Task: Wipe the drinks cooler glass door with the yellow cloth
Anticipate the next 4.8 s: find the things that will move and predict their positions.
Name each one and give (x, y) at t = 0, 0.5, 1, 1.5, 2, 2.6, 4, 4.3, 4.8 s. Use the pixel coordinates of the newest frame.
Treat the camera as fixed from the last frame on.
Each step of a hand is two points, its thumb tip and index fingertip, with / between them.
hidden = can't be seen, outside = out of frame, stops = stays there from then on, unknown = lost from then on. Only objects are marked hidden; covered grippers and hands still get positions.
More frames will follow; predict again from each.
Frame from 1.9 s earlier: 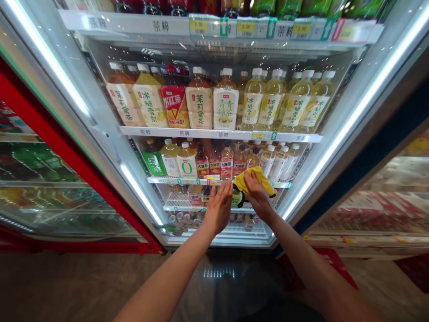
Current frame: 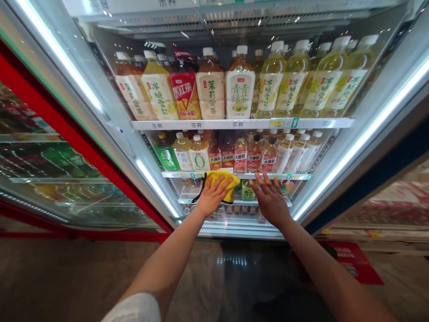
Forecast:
yellow cloth with black trim: (220, 185) (205, 180) (168, 180) (142, 183) (132, 188) (186, 174) (187, 177) (203, 177) (201, 161)
left hand: (222, 192)/(233, 186) (201, 192)/(212, 186) (172, 191)/(182, 184) (147, 193)/(149, 176) (143, 197)/(126, 177) (197, 184)/(192, 166) (185, 186)/(200, 178) (200, 184)/(215, 181) (204, 171)/(219, 165)
right hand: (261, 194)/(248, 182) (237, 193)/(223, 181) (219, 192)/(205, 179) (208, 191)/(191, 176) (204, 192)/(181, 181) (250, 187)/(233, 179) (273, 183)/(255, 179) (273, 184)/(256, 180) (284, 183)/(266, 177)

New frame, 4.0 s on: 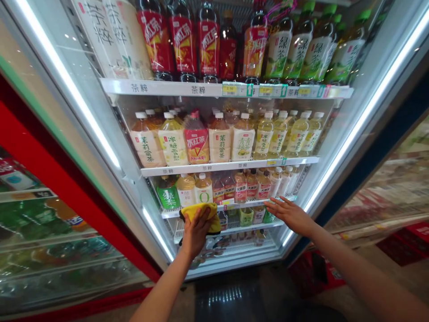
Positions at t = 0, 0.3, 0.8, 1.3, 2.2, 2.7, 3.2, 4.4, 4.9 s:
yellow cloth with black trim: (201, 217) (218, 215) (218, 201) (244, 207) (291, 197) (308, 197) (299, 202) (296, 204) (300, 213)
left hand: (200, 227)/(214, 216) (216, 223)/(231, 218) (221, 210)/(236, 203) (243, 211)/(257, 209) (295, 208)/(302, 201) (313, 202)/(320, 200) (307, 213)/(309, 204) (299, 208)/(307, 207) (302, 215)/(312, 213)
right hand: (281, 213)/(266, 211) (281, 214)/(266, 211) (289, 211)/(274, 208) (294, 213)/(277, 206) (343, 209)/(323, 199) (349, 205)/(333, 196) (350, 205)/(333, 196) (348, 205)/(333, 199) (345, 215)/(330, 207)

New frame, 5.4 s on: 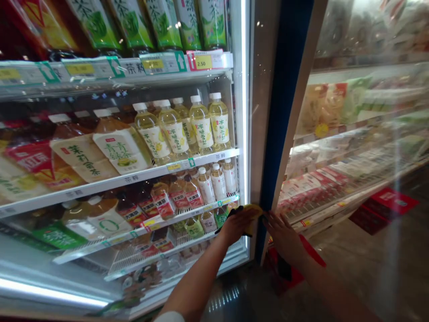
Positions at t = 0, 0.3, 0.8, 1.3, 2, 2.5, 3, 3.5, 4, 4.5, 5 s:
yellow cloth with black trim: (245, 217) (245, 223) (245, 211) (246, 219) (243, 217) (246, 214) (230, 221) (217, 233) (203, 241) (189, 249) (187, 248)
left hand: (248, 229)/(255, 221) (247, 228)/(257, 222) (244, 223)/(254, 216) (245, 223)/(256, 219) (219, 234)/(226, 224) (191, 242)/(190, 230) (187, 248)/(188, 237) (173, 257)/(174, 245) (150, 269)/(148, 257) (148, 269)/(146, 254) (149, 267)/(147, 253)
right hand: (273, 232)/(261, 220) (273, 240)/(263, 226) (266, 230)/(257, 217) (267, 231)/(262, 220) (232, 217)/(239, 208) (234, 215)/(236, 206) (225, 225)/(216, 220) (212, 238)/(199, 236) (198, 246)/(183, 247) (183, 256)/(170, 259) (180, 255)/(166, 258)

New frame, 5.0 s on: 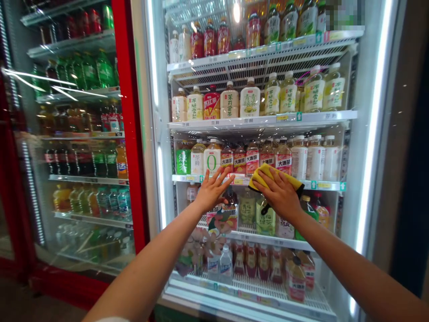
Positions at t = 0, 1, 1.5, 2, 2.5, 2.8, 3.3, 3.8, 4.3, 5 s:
yellow cloth with black trim: (275, 182) (238, 176) (215, 168) (194, 163) (176, 167) (173, 158) (158, 164) (158, 181) (173, 185) (192, 177)
left hand: (225, 200)/(233, 176) (190, 204)/(198, 185) (169, 204)/(175, 185) (164, 195)/(163, 173) (152, 202)/(157, 181) (142, 200)/(149, 180) (138, 200)/(137, 179) (130, 204)/(128, 182) (137, 203)/(136, 182) (163, 192)/(158, 172)
right hand: (263, 190)/(251, 182) (232, 183)/(224, 167) (210, 174)/(202, 160) (189, 167)/(181, 157) (170, 172)/(162, 164) (165, 162)/(159, 158) (148, 172)/(144, 169) (150, 189)/(142, 184) (163, 193)/(155, 184) (185, 189)/(175, 181)

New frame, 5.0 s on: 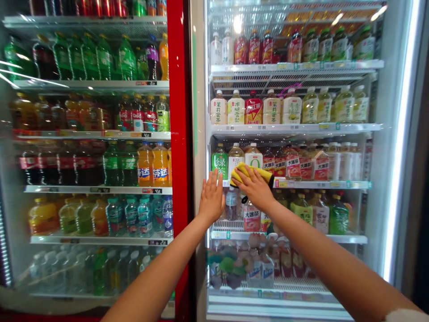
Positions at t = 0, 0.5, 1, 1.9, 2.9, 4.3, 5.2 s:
yellow cloth with black trim: (251, 177) (280, 176) (306, 186) (329, 189) (360, 183) (416, 176) (413, 193)
left hand: (221, 195)/(222, 173) (243, 198)/(244, 174) (263, 205)/(267, 175) (279, 199)/(279, 175) (328, 205)/(335, 186) (362, 201)/(379, 185) (364, 212)/(382, 196)
right hand: (244, 190)/(232, 182) (271, 187)/(260, 175) (297, 191)/(284, 178) (321, 193)/(309, 179) (354, 191)/(340, 177) (403, 179)/(401, 163) (398, 199)/(399, 181)

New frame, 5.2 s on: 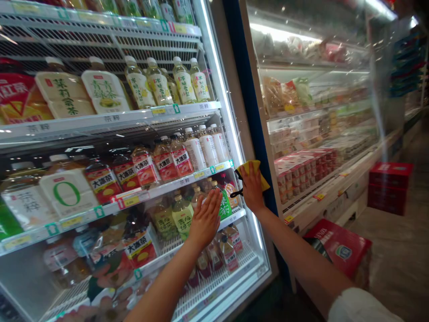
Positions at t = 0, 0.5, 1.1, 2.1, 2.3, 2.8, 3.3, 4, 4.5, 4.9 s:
yellow cloth with black trim: (252, 177) (232, 195) (227, 212) (191, 224) (163, 236) (128, 264) (109, 280) (84, 279) (37, 295) outside
left hand: (219, 215)/(223, 195) (194, 227)/(197, 203) (169, 249)/(168, 220) (107, 288)/(102, 256) (85, 306)/(82, 270) outside/(48, 291) outside/(35, 306) outside outside outside
right hand: (246, 185)/(241, 169) (230, 203)/(217, 192) (222, 220)/(205, 213) (190, 236)/(167, 222) (165, 250)/(139, 237) (128, 277)/(93, 273) (108, 292)/(70, 296) (83, 292)/(41, 290) (29, 312)/outside outside

